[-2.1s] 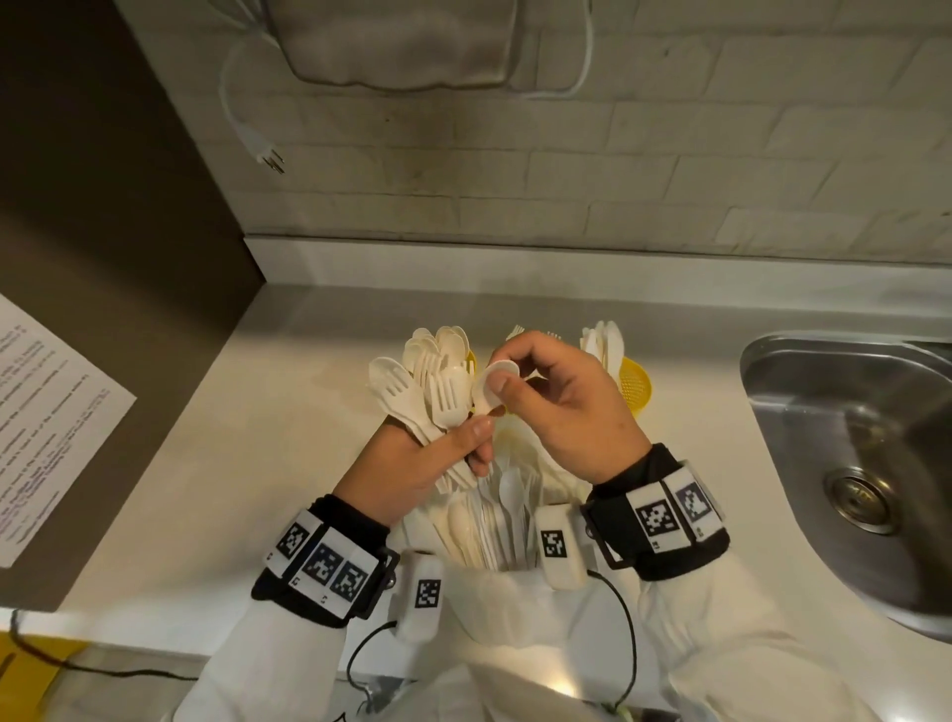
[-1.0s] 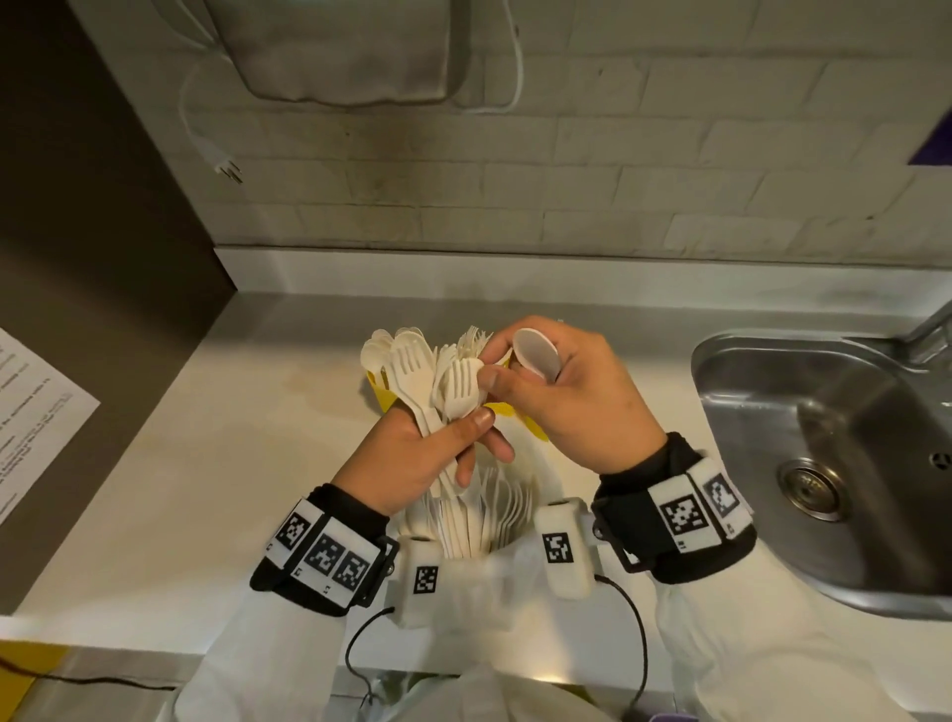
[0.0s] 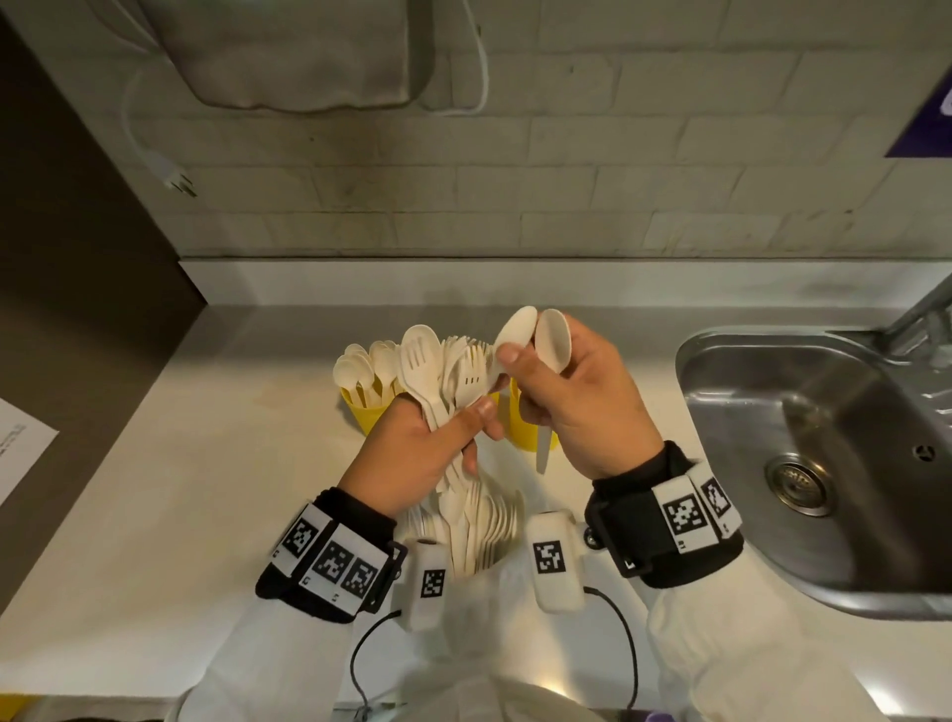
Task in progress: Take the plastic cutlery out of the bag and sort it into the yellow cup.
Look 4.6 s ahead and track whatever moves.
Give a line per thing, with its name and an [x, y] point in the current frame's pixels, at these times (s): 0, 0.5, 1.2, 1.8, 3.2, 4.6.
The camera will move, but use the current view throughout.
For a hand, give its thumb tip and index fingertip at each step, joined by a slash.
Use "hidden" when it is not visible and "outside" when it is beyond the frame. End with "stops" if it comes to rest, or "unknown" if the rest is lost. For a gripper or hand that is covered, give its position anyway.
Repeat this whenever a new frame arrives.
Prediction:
bunch of white plastic cutlery, mostly forks: [443, 399] [434, 398] [469, 417] [489, 445] [502, 426] [399, 403]
bunch of white plastic spoons: [541, 365] [566, 382] [555, 377] [574, 423] [670, 369] [475, 384]
left hand: [489, 393]/[500, 398] [479, 393]/[494, 374] [493, 431]/[503, 421] [501, 457]/[517, 439] [540, 442]/[564, 425] [443, 416]/[448, 421]
right hand: [510, 348]/[515, 359] [605, 320]/[607, 336] [507, 379]/[491, 369] [535, 426]/[505, 419] [669, 320]/[654, 311] [489, 321]/[501, 321]

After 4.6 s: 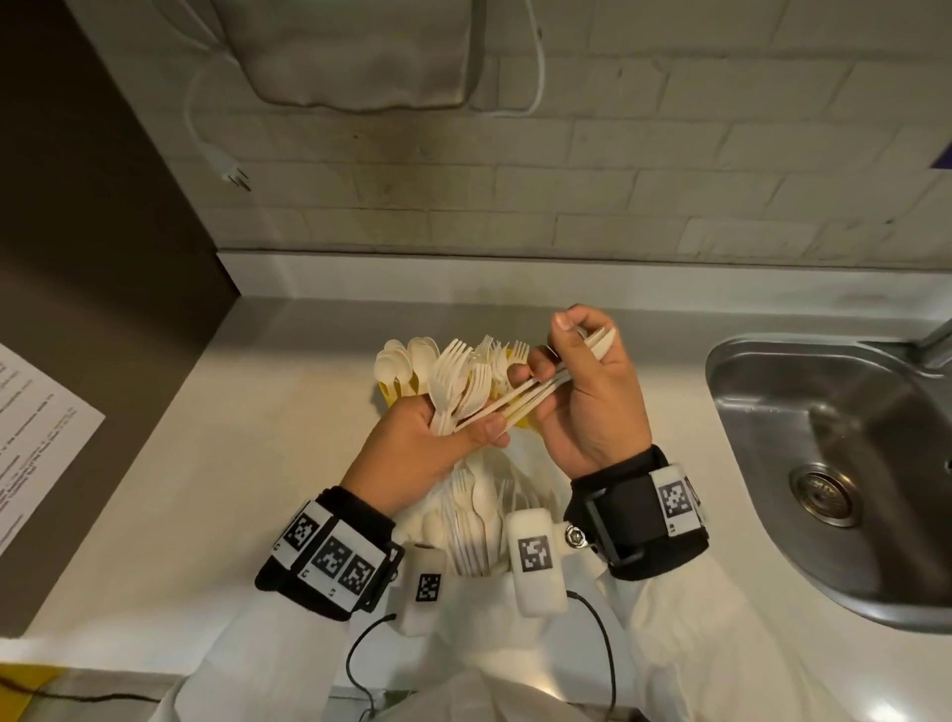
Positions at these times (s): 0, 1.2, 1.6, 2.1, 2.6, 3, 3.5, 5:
bunch of white plastic cutlery, mostly forks: [452, 399] [333, 386] [340, 383] [342, 374] [362, 375] [351, 379] [358, 382] [563, 303]
bunch of white plastic spoons: [547, 384] [513, 343] [425, 349] [410, 367] stops
left hand: [496, 414]/[499, 419] [362, 380]/[386, 381] [364, 379]/[392, 381] [363, 369]/[395, 380] [381, 370]/[409, 389] [369, 368]/[419, 383] [382, 385]/[411, 407] [472, 416]/[455, 386]
right hand: [548, 322]/[560, 322] [476, 337]/[479, 342] [392, 357]/[413, 366] [400, 328]/[402, 315] [396, 367]/[395, 359] [421, 339]/[410, 341] [493, 274]/[456, 283] [537, 293]/[543, 314]

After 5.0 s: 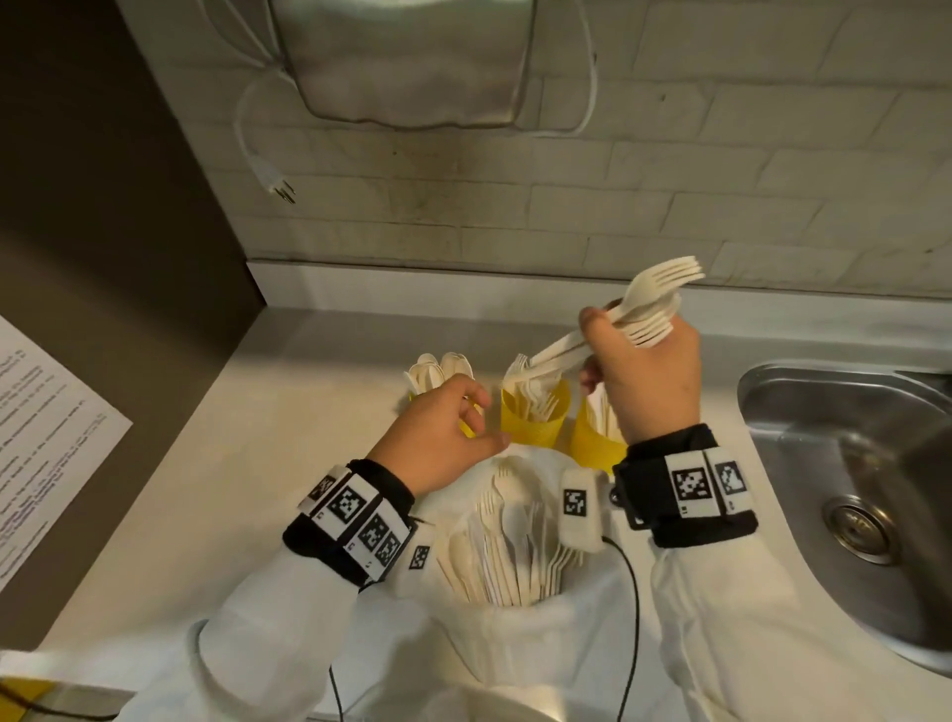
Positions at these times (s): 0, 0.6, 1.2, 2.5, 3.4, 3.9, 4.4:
bunch of white plastic cutlery, mostly forks: [613, 325] [579, 367] [555, 374] [536, 387] stops
left hand: [512, 436]/[493, 405] [509, 440]/[517, 397] [514, 430]/[511, 406] [503, 577]/[482, 584] [510, 566]/[475, 528] [512, 574]/[477, 518] [517, 571]/[488, 542]
right hand: [588, 313]/[592, 335] [565, 354]/[569, 367] [540, 383]/[559, 362] [527, 526]/[542, 555] [542, 563]/[558, 519] [541, 558]/[585, 487] [530, 551]/[570, 490]

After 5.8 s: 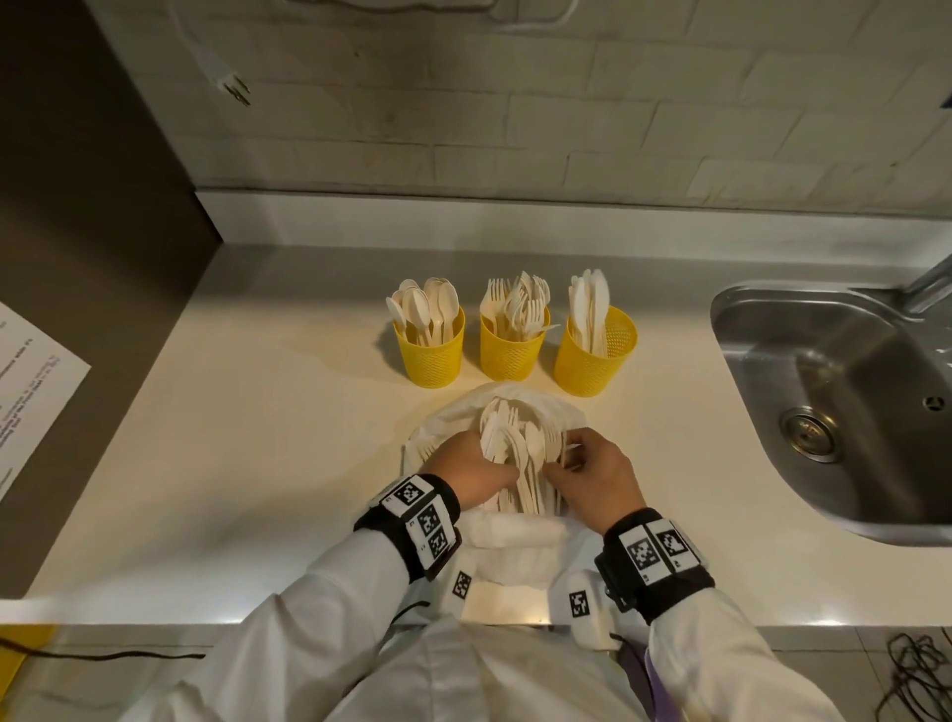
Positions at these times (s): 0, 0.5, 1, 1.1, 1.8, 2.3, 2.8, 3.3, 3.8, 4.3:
bunch of mixed white plastic cutlery: [516, 454] [515, 444] [513, 445] [516, 445] [519, 454] [483, 432] [483, 324] [513, 332] [546, 288] [552, 311]
bunch of white plastic knives: hidden hidden hidden hidden hidden hidden hidden hidden [580, 251] [589, 283]
left hand: [510, 475]/[503, 479] [515, 457]/[517, 462] [532, 468]/[546, 431] [540, 460]/[547, 431] [540, 489]/[540, 453] [510, 455]/[508, 445] [532, 345]/[532, 319] [551, 349]/[547, 324] [585, 289]/[581, 328] [581, 323]/[597, 324]
right hand: [547, 467]/[556, 446] [530, 451]/[537, 423] [525, 448]/[535, 429] [535, 450]/[540, 431] [528, 449]/[535, 439] [565, 434]/[560, 419] [521, 384]/[498, 409] [537, 342]/[485, 340] [595, 328]/[561, 339] [661, 289]/[651, 258]

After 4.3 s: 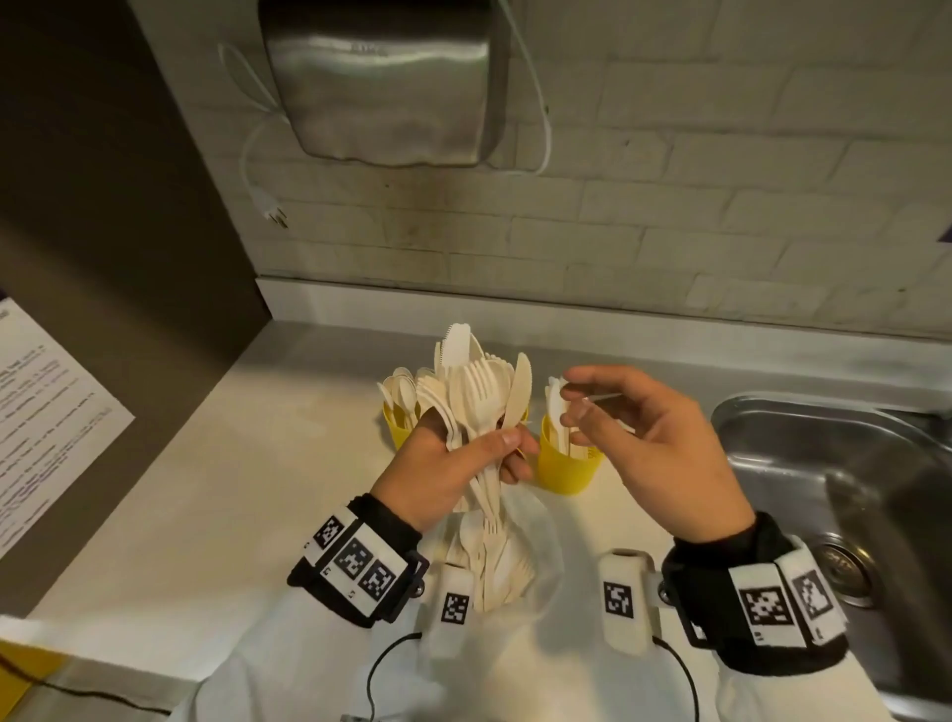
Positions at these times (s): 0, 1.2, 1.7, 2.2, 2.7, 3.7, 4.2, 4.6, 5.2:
bunch of mixed white plastic cutlery: [478, 417] [467, 415] [487, 424] [501, 433] [497, 437] [500, 441] [463, 422] [471, 429] [453, 412]
bunch of white plastic knives: [518, 395] [619, 355] [561, 356] [593, 359] [650, 362] [602, 353] [670, 366] [560, 377] [616, 373]
left hand: [508, 429]/[523, 432] [498, 443]/[498, 444] [508, 453]/[509, 457] [519, 477]/[511, 478] [513, 479]/[508, 483] [516, 477]/[510, 482] [499, 415]/[511, 444] [503, 402]/[526, 425] [484, 399]/[484, 415]
right hand: [575, 407]/[566, 379] [663, 325]/[666, 317] [520, 353]/[524, 360] [575, 322]/[560, 343] [665, 293]/[641, 306] [630, 310]/[606, 309] [686, 300]/[675, 341] [510, 356]/[534, 406] [608, 345]/[601, 381]

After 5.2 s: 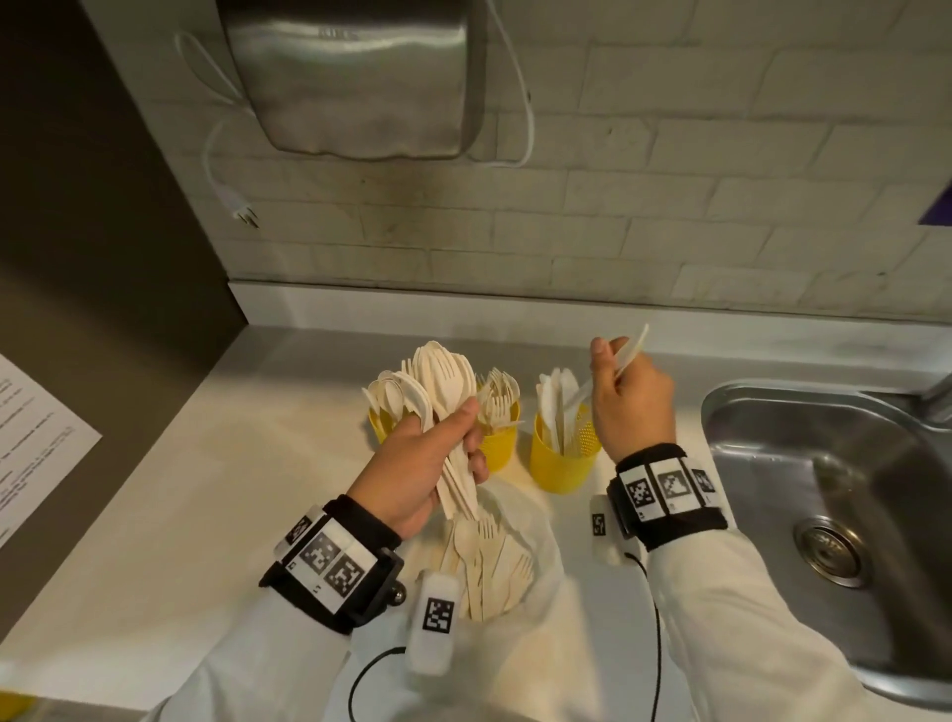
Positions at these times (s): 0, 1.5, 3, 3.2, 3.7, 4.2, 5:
bunch of mixed white plastic cutlery: [443, 417] [465, 422] [467, 411] [464, 411] [485, 418] [482, 416] [474, 394]
bunch of white plastic knives: [610, 369] [554, 433] hidden hidden hidden hidden hidden
bunch of white plastic forks: hidden [571, 377] [526, 373] [570, 366] [595, 368] [582, 366] [549, 350]
left hand: [475, 402]/[477, 418] [497, 420]/[521, 423] [489, 398]/[507, 435] [486, 404]/[497, 436] [512, 410]/[526, 417] [508, 411]/[517, 428] [502, 415]/[498, 376]
right hand: [601, 340]/[594, 378] [601, 344]/[581, 338] [520, 371]/[510, 388] [594, 334]/[567, 339] [580, 346]/[570, 346] [552, 359]/[538, 387] [494, 379]/[516, 406]

